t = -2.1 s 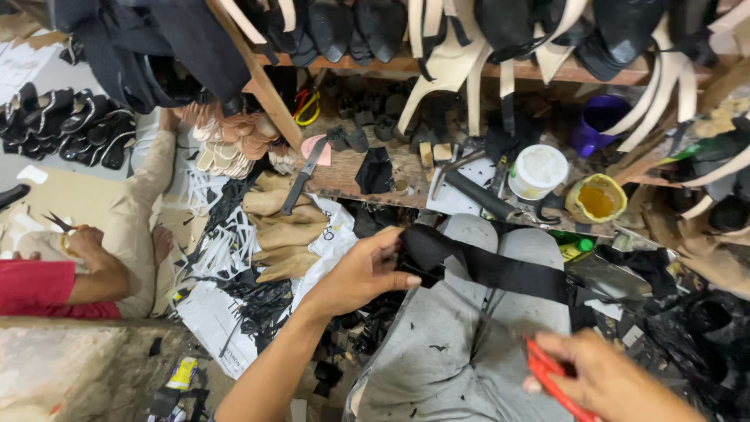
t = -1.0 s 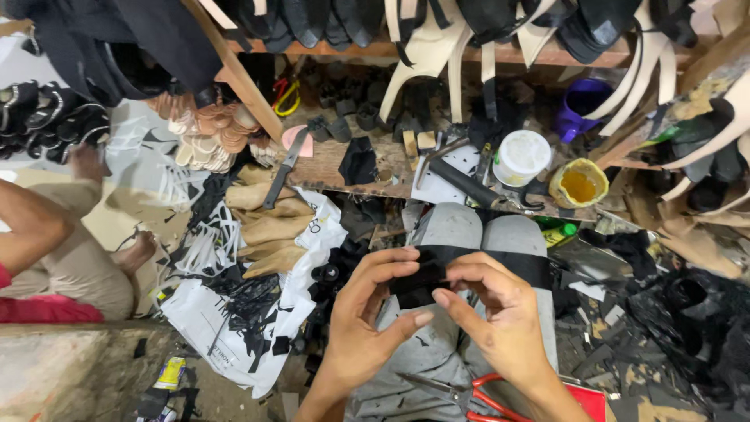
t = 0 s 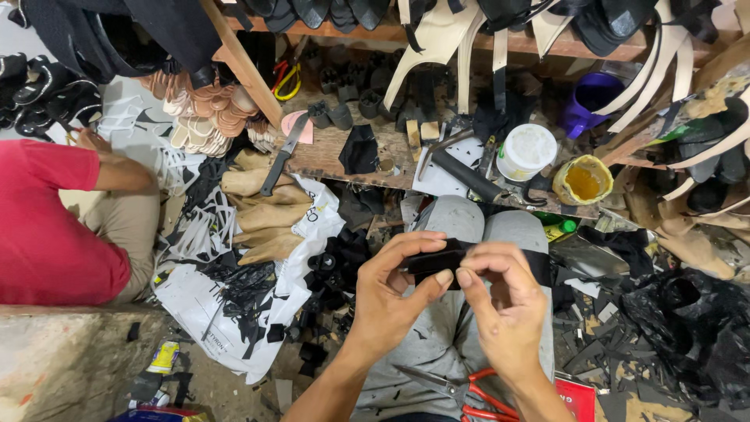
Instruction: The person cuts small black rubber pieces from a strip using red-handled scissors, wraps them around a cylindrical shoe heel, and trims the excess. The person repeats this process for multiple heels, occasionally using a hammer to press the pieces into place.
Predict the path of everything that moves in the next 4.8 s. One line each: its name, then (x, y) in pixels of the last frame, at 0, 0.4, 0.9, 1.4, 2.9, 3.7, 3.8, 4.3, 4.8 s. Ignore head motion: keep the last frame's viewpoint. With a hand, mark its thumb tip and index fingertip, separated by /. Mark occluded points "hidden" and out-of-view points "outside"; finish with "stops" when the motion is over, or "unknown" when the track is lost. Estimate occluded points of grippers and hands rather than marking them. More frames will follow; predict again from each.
black shoe heel with wrapping: (436, 263) (444, 270) (457, 263) (462, 261) (433, 248) (451, 260) (455, 270) (464, 254) (439, 241)
left hand: (444, 279)/(441, 246) (441, 273)/(448, 253) (445, 272)/(453, 242) (452, 266)/(459, 230) (438, 267)/(430, 227) (445, 260)/(449, 240) (453, 269)/(457, 248) (463, 265)/(460, 246) (423, 241)/(424, 208)
right hand: (460, 267)/(464, 257) (455, 281)/(449, 244) (466, 271)/(463, 235) (496, 241)/(457, 225) (462, 266)/(461, 249) (472, 285)/(475, 269) (475, 300)/(481, 289) (492, 273)/(495, 264) (486, 290)/(485, 267)

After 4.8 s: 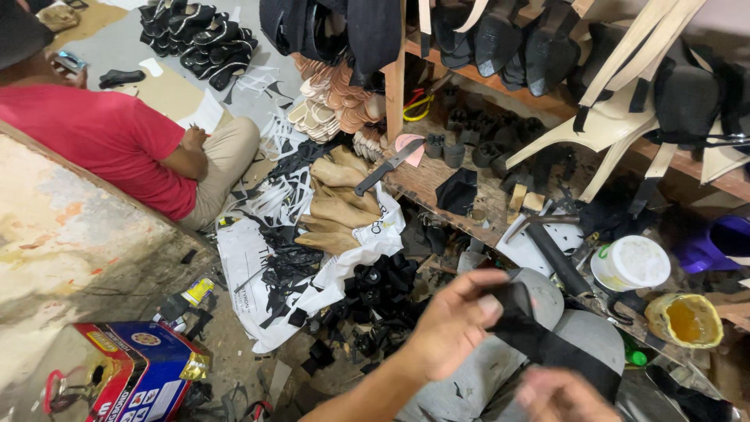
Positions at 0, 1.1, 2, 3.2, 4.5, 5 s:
red-handled scissors: hidden (603, 410) (580, 370) (536, 358) (537, 370) (537, 360)
black shoe heel with wrapping: (511, 309) (475, 289) (485, 278) (475, 274) (475, 281) (471, 273)
left hand: (497, 302)/(507, 272) (458, 302)/(471, 255) (460, 270)/(485, 254) (485, 298)/(464, 249) (484, 305)/(465, 265) (443, 265)/(476, 247)
right hand: (521, 379)/(529, 356) (556, 390)/(559, 386) (527, 349)/(544, 354) (475, 378)/(536, 335) (505, 384)/(526, 372) (504, 366)/(520, 380)

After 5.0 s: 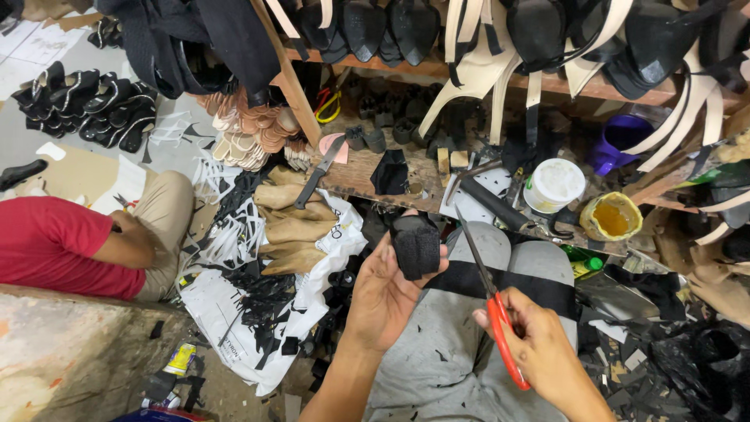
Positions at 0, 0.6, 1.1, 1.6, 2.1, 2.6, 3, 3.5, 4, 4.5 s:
red-handled scissors: (495, 300) (547, 271) (539, 283) (482, 307) (480, 311) (477, 311) (476, 313) (476, 313) (493, 313) (456, 409)
black shoe heel with wrapping: (416, 245) (446, 266) (451, 282) (412, 249) (417, 252) (411, 257) (410, 259) (413, 265) (399, 253) (426, 262)
left hand: (387, 246)/(414, 219) (447, 296)/(435, 242) (425, 269)/(428, 258) (422, 267)/(391, 256) (404, 265)/(395, 256) (429, 279)/(397, 239) (432, 279)/(393, 238) (439, 285)/(402, 252) (404, 273)/(380, 229) (421, 284)/(420, 235)
right hand: (479, 316)/(498, 322) (490, 298)/(512, 285) (478, 307)/(506, 288) (458, 334)/(490, 294) (465, 334)/(485, 320) (449, 344)/(487, 286) (456, 348)/(482, 320) (452, 348)/(484, 296) (473, 336)/(499, 329) (472, 386)/(463, 361)

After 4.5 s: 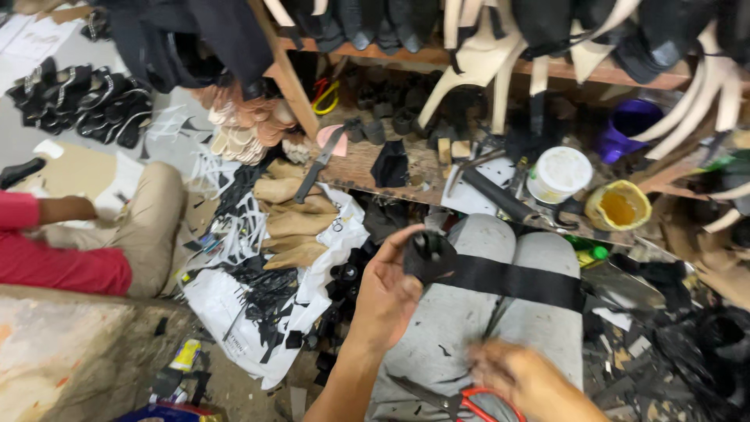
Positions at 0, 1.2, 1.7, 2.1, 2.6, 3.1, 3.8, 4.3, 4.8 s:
black shoe heel with wrapping: (429, 257) (462, 282) (454, 265) (477, 266) (475, 269) (471, 267) (472, 269) (450, 261) (416, 274)
left hand: (424, 279)/(422, 229) (476, 316)/(443, 274) (477, 284)/(441, 257) (480, 290)/(469, 245) (483, 300)/(478, 241) (489, 288)/(469, 241) (480, 294)/(471, 244) (473, 280)/(444, 238) (451, 285)/(431, 252)
right hand: (476, 378)/(467, 352) (485, 267)/(447, 254) (482, 263)/(455, 242) (497, 255)/(475, 239) (499, 256)/(474, 243) (496, 261)/(470, 238) (504, 262)/(476, 232) (496, 224)/(483, 207) (494, 204)/(494, 177)

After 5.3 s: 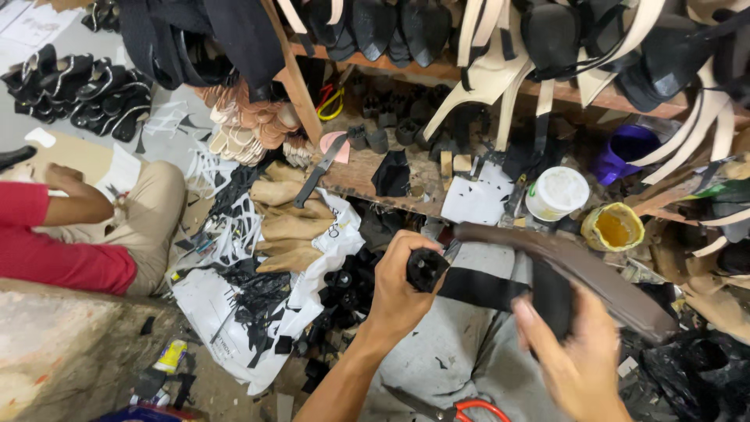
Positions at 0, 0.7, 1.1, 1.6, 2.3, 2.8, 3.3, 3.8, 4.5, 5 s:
black shoe heel with wrapping: (425, 270) (454, 262) (450, 257) (452, 266) (438, 259) (441, 258) (441, 261) (421, 251) (434, 249) (462, 250)
hammer with black handle: (551, 287) (546, 327) (528, 332) (528, 331) (559, 340) (539, 351) (538, 341) (520, 192) (505, 204) (505, 204)
left hand: (443, 266)/(432, 247) (474, 270)/(466, 244) (463, 267)/(462, 237) (468, 275)/(461, 248) (456, 258)/(447, 242) (459, 260)/(448, 237) (461, 265)/(448, 241) (449, 257)/(434, 238) (397, 232)/(423, 221) (459, 267)/(440, 240)
right hand: (526, 308)/(545, 268) (517, 337)/(536, 293) (510, 348)/(525, 319) (506, 344)/(518, 314) (526, 330)/(550, 301) (507, 341)/(531, 318) (500, 331)/(520, 292) (510, 203)/(524, 199) (487, 212)/(470, 205) (504, 261)/(480, 224)

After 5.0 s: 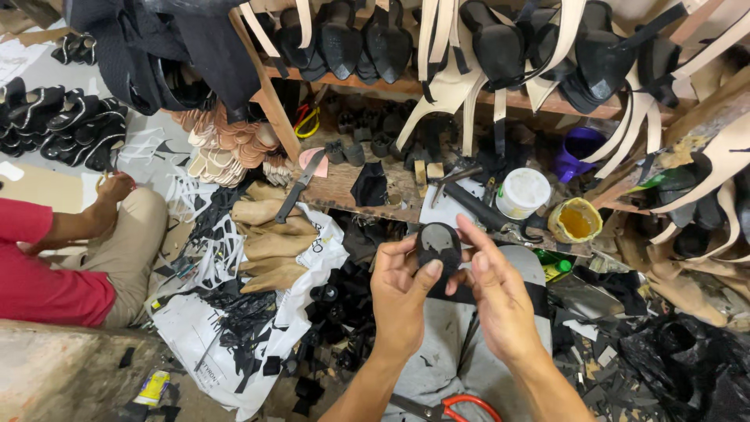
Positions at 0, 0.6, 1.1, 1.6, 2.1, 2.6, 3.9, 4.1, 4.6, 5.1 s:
black shoe heel with wrapping: (438, 250) (449, 279) (443, 275) (454, 278) (451, 278) (454, 273) (462, 275) (438, 262) (330, 328) hidden
left hand: (436, 266)/(417, 242) (452, 303)/(440, 249) (456, 289)/(429, 259) (469, 301)/(442, 264) (466, 300)/(448, 256) (467, 290)/(440, 250) (455, 280)/(460, 249) (441, 267)/(421, 234) (321, 311)/(323, 325) (337, 329)/(336, 330)
right hand: (476, 256)/(453, 224) (482, 259)/(448, 246) (464, 270)/(445, 244) (476, 268)/(450, 246) (479, 263)/(450, 251) (480, 258)/(453, 247) (473, 265)/(461, 261) (490, 261)/(475, 244) (515, 281)/(502, 271) (520, 290)/(509, 282)

